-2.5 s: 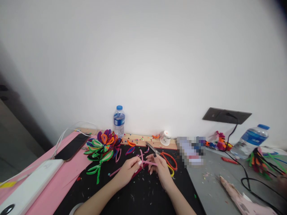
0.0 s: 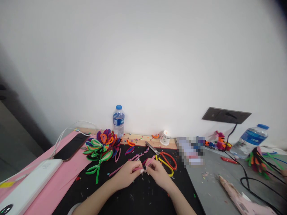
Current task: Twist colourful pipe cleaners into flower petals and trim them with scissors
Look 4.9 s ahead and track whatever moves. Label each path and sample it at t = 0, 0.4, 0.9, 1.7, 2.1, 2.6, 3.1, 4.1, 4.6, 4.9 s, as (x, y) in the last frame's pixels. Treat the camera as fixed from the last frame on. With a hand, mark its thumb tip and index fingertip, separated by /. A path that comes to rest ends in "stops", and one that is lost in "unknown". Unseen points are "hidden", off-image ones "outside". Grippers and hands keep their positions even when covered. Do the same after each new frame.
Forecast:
pink pipe cleaner petal: (144, 167) (145, 169) (145, 164) (141, 168) (138, 164) (138, 162) (141, 167) (140, 164) (141, 162) (138, 160)
left hand: (143, 170)/(138, 175) (142, 171)/(138, 177) (143, 167)/(144, 170) (144, 165)/(141, 168) (141, 159)/(138, 163) (139, 160)/(141, 157) (141, 163)/(141, 163) (140, 160)/(137, 165) (140, 159)/(137, 165) (138, 156)/(136, 162)
right hand: (144, 167)/(146, 172) (143, 168)/(146, 173) (146, 164)/(149, 169) (147, 163)/(150, 170) (144, 166)/(145, 166) (145, 164)/(146, 169) (148, 160)/(150, 166) (149, 160)/(151, 170) (151, 156)/(152, 166) (145, 169)/(147, 171)

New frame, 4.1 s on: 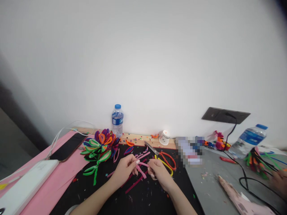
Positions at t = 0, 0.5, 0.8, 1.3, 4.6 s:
right hand: (148, 161)/(151, 170) (151, 156)/(152, 166) (144, 170)/(146, 172) (148, 164)/(149, 169) (148, 158)/(150, 164)

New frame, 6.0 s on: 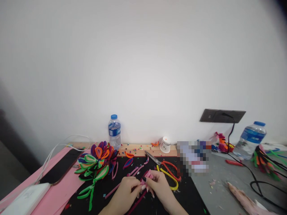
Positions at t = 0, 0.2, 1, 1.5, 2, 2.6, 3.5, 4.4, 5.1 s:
left hand: (143, 184)/(140, 198) (143, 183)/(140, 197) (140, 178)/(146, 175) (142, 181)/(147, 179) (140, 181)/(146, 178) (139, 181)/(144, 175) (140, 182)/(145, 177) (142, 182)/(145, 177) (141, 177)/(145, 172)
right hand: (143, 176)/(145, 183) (146, 174)/(147, 183) (148, 171)/(150, 177) (147, 173)/(148, 179) (147, 172)/(148, 180) (146, 173)/(147, 180) (146, 173)/(148, 180) (147, 174)/(150, 180) (152, 168)/(148, 177)

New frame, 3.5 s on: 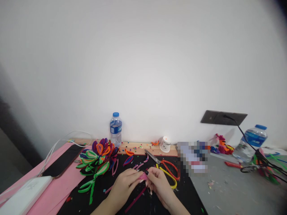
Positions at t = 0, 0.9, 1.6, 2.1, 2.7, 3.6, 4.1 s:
pink pipe cleaner petal: (144, 177) (144, 177) (146, 173) (149, 178) (152, 174) stops
left hand: (140, 179)/(145, 175) (142, 179)/(145, 175) (141, 175)/(144, 169) (145, 178)/(150, 174) (145, 178)/(147, 180) (146, 179)/(145, 183) (148, 178)/(147, 191)
right hand: (146, 171)/(148, 178) (147, 172)/(149, 178) (152, 166)/(147, 175) (150, 169)/(151, 179) (144, 173)/(149, 180) (148, 171)/(152, 180) (147, 170)/(150, 184)

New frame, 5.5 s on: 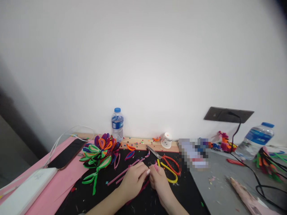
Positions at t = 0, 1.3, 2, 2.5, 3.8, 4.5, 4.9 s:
pink pipe cleaner petal: (155, 168) (155, 168) (155, 167) (135, 151) (136, 150) (140, 153) (139, 152)
scissors with red and yellow handles: (162, 160) (162, 160) (162, 160) (163, 160) (155, 169) stops
left hand: (149, 170)/(149, 180) (148, 171)/(151, 177) (150, 170)/(152, 180) (134, 154)/(138, 157) (134, 156)/(137, 158) (137, 159)/(140, 162) (136, 158)/(138, 164)
right hand: (150, 163)/(154, 175) (151, 163)/(154, 175) (149, 164)/(152, 175) (166, 167)/(164, 160) (153, 176)/(158, 175) (153, 177)/(157, 177) (152, 177)/(157, 177)

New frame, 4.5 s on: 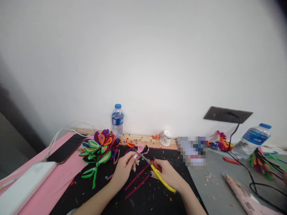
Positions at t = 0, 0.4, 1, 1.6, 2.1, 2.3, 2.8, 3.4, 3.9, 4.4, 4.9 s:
pink pipe cleaner petal: (140, 149) (139, 148) (138, 148) (150, 164) (153, 164) (153, 164) (153, 164) (152, 165) (152, 166) (151, 164) (151, 169)
scissors with red and yellow handles: (154, 166) (153, 167) (161, 156) stops
left hand: (136, 155)/(139, 158) (136, 154)/(138, 160) (134, 156)/(138, 155) (143, 169)/(148, 170) (145, 172)/(150, 176) (146, 175)/(149, 180) (147, 168)/(145, 181) (148, 168)/(148, 178) (149, 173)/(147, 178) (144, 170)/(148, 171) (148, 173)/(145, 179)
right hand: (152, 173)/(156, 173) (151, 173)/(156, 173) (161, 161)/(162, 155) (157, 159)/(159, 158) (149, 165)/(153, 174) (149, 166)/(154, 175) (149, 163)/(154, 173) (149, 163)/(151, 175) (151, 163)/(153, 174) (150, 162)/(152, 173) (147, 168)/(152, 181)

